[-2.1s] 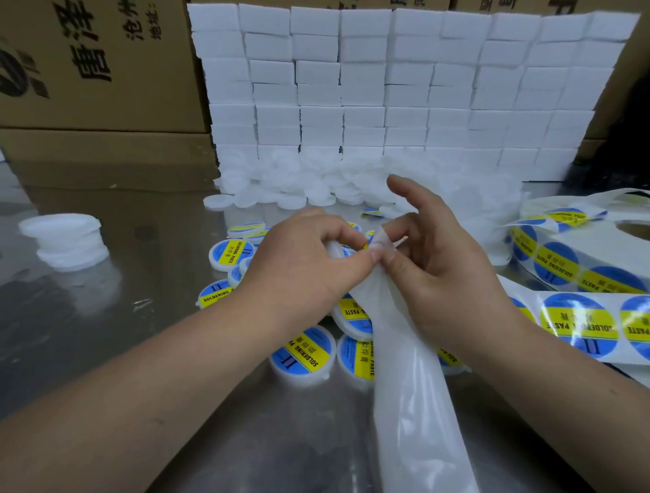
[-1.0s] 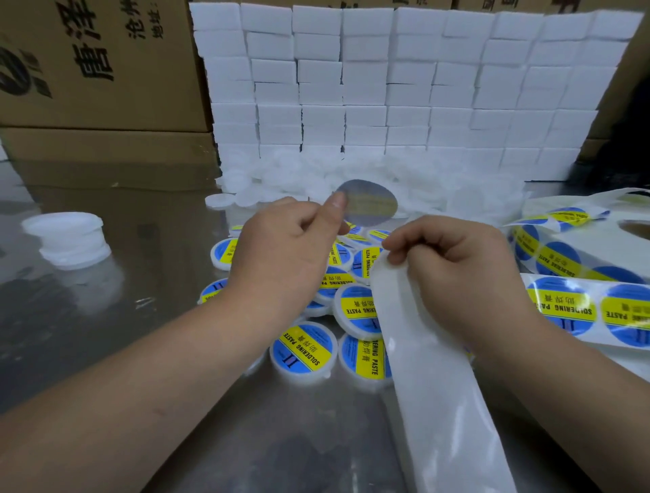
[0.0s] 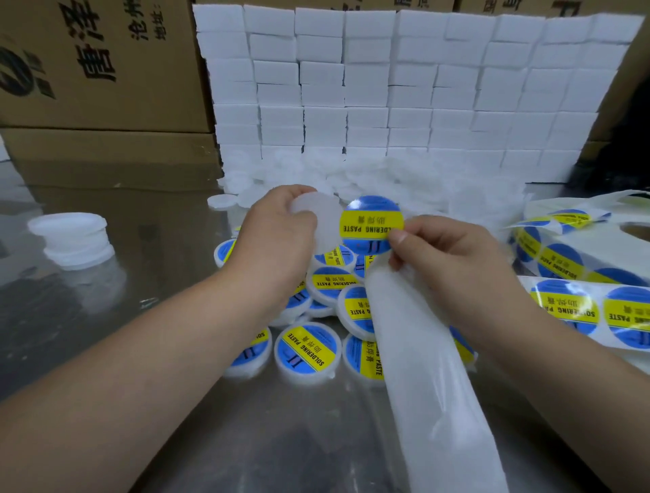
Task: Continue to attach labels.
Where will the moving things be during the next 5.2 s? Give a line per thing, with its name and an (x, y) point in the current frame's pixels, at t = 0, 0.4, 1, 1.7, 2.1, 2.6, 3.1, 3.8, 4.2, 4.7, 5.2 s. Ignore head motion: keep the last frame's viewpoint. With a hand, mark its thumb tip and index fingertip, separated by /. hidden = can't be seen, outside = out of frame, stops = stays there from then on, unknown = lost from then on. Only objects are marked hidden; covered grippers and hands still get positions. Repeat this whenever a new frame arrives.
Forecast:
label backing strip: (427, 366) (426, 369) (430, 371) (431, 374) (436, 374) (426, 382) (420, 366) (417, 318) (375, 319) (361, 316) (403, 312)
round blue and yellow label: (371, 225) (364, 230) (366, 234) (367, 236) (372, 230) (386, 281) (330, 249) hidden hidden hidden (296, 238)
small round white container: (318, 220) (351, 221) (363, 231) (364, 233) (369, 228) (386, 282) (330, 251) hidden hidden hidden (296, 240)
round blue and yellow label: hidden hidden hidden hidden hidden hidden hidden hidden hidden (373, 215) (418, 219)
left hand: (307, 210)/(328, 186) (344, 224)/(360, 183) (361, 221)/(379, 190) (363, 226)/(386, 191) (369, 227)/(406, 191) (388, 235)/(419, 236) (314, 210)/(322, 230) (365, 214)/(392, 208) (355, 206)/(377, 204) (366, 226)/(377, 193) (415, 261)/(430, 215)
right hand: (383, 228)/(387, 260) (374, 233)/(375, 265) (380, 232)/(395, 276) (379, 233)/(392, 272) (377, 229)/(391, 271) (392, 224)/(378, 256) (409, 216)/(392, 249) (454, 194)/(446, 212) (392, 250)/(411, 205) (414, 248)/(430, 236) (396, 242)/(387, 224)

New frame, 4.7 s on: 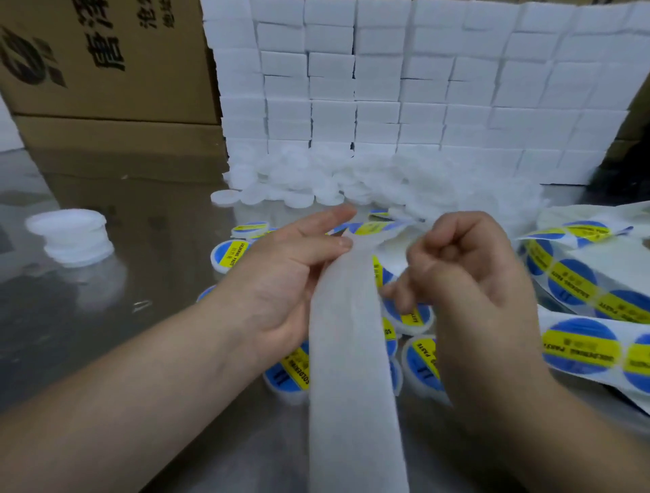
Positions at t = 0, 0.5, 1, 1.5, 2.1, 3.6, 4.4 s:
label backing strip: (350, 335) (393, 336) (405, 312) (401, 293) (410, 313) (415, 347) (442, 359)
round blue and yellow label: (368, 229) (414, 237) (439, 240) (417, 236) (411, 219) (348, 202) (404, 219)
small round white container: hidden hidden hidden (308, 198) (308, 166) (292, 221) hidden
left hand: (360, 241)/(373, 205) (409, 282)/(426, 234) (298, 167)/(323, 154) (306, 196)/(303, 197) (301, 139)/(306, 140) (335, 197)/(321, 229) (312, 207)/(307, 195)
right hand: (406, 271)/(421, 264) (390, 260)/(381, 240) (422, 271)/(406, 217) (392, 271)/(396, 211) (407, 241)/(390, 237) (417, 257)/(380, 235) (414, 222)/(406, 236)

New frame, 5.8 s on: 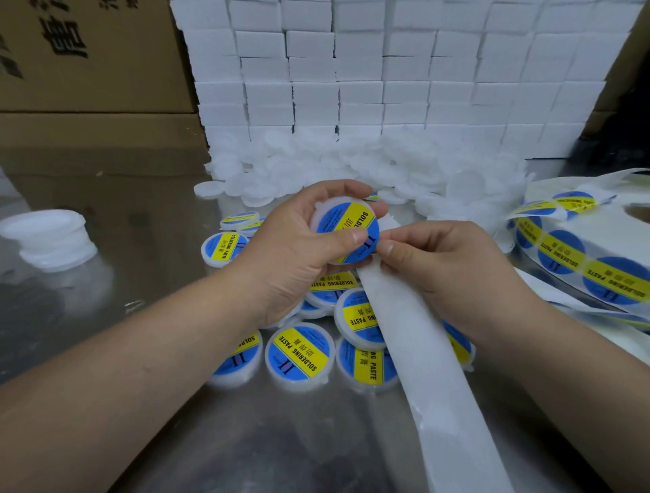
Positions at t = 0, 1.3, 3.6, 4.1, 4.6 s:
round blue and yellow label: (348, 232) (358, 247) hidden hidden hidden
small round white container: (342, 229) (355, 247) hidden hidden hidden
left hand: (370, 234)/(373, 193) (375, 214)/(380, 216) unknown
right hand: (366, 238)/(355, 235) (373, 238)/(374, 263) unknown

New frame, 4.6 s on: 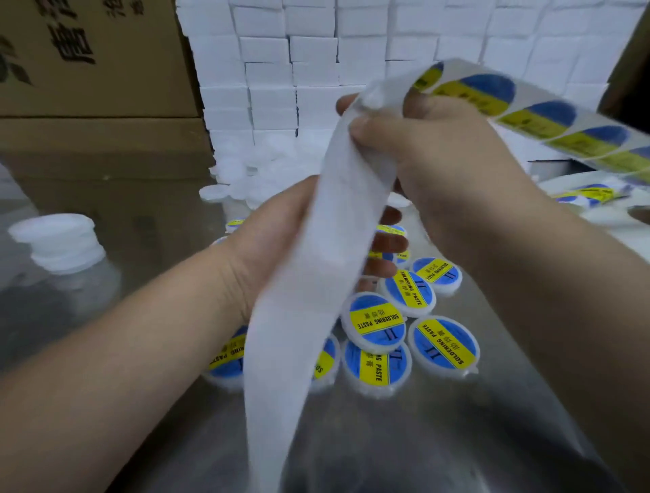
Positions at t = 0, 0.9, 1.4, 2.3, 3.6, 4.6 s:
label backing strip: hidden (387, 307) (413, 295) (409, 294) (391, 326) (404, 326)
round blue and yellow label: hidden (374, 200) (406, 202) (399, 205) (303, 228) (331, 202)
small round white container: hidden hidden hidden (307, 132) (289, 227) (281, 223)

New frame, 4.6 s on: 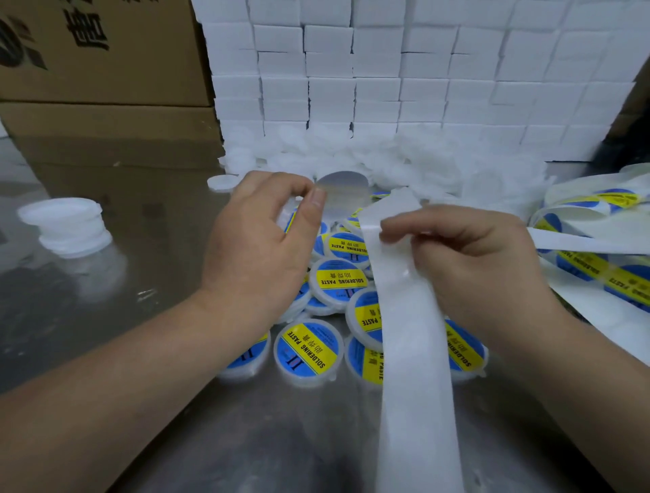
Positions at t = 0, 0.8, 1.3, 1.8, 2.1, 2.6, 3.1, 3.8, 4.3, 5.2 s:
label backing strip: (411, 325) (413, 333) (410, 343) (420, 336) (418, 337) (414, 339) (413, 341) (414, 343) (412, 344) (431, 363)
round blue and yellow label: (340, 194) (365, 220) (347, 248) (357, 225) (355, 222) (351, 219) (351, 221) (351, 222) (351, 223) (362, 247)
small round white container: (287, 213) (313, 218) (320, 211) (300, 194) (328, 202) (344, 214) (347, 217) (347, 220) (347, 220) (361, 246)
left hand: (319, 188)/(323, 195) (353, 245)/(349, 190) (312, 169)/(333, 140) (307, 190)/(315, 165) (317, 197)/(336, 157) (335, 197)/(356, 168) (343, 206)/(357, 168) (345, 211)/(358, 170) (345, 214)/(365, 175) (362, 221)/(386, 199)
right hand: (413, 238)/(374, 226) (377, 226)/(378, 251) (362, 249)/(364, 275) (388, 242)/(382, 268) (379, 247)/(355, 246) (377, 251)/(344, 236) (377, 250)/(346, 241) (377, 252)/(349, 248) (376, 251)/(346, 242) (375, 223)/(390, 261)

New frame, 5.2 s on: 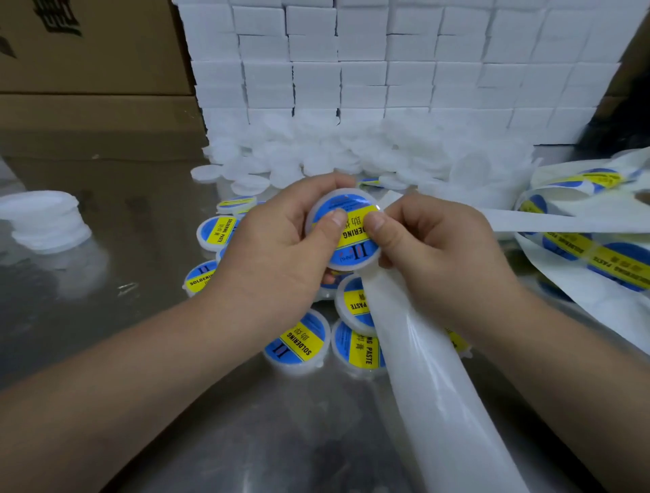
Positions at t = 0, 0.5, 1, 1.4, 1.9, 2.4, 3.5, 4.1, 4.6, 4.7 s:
label backing strip: (416, 346) (380, 320) (374, 302) (352, 292) (400, 316) (403, 309) (405, 302) (406, 303) (407, 305) (402, 298)
round blue and yellow label: (345, 231) (290, 228) hidden hidden hidden (284, 225) stops
small round white container: (344, 230) (290, 230) hidden hidden hidden (284, 228) stops
round blue and yellow label: hidden hidden hidden hidden (374, 205) (374, 224) (389, 179) (361, 201) (324, 167) (302, 153)
small round white container: hidden hidden hidden hidden hidden (288, 178) (329, 159) (326, 224) hidden hidden
left hand: (344, 205)/(368, 180) (293, 190)/(291, 166) (334, 198)/(348, 173) (343, 226)/(370, 194) (294, 173)/(321, 179) (277, 172)/(280, 165) (356, 147)/(365, 138) (377, 220)/(354, 193) (305, 156)/(310, 179) (279, 142)/(289, 174)
right hand: (358, 206)/(375, 245) (369, 240)/(344, 201) (436, 193)/(391, 196) (414, 153)/(366, 210) (371, 235)/(343, 221) (394, 238)/(337, 223) (398, 215)/(388, 198) (366, 218)/(358, 232) (385, 213)/(380, 170) (403, 211)/(415, 116)

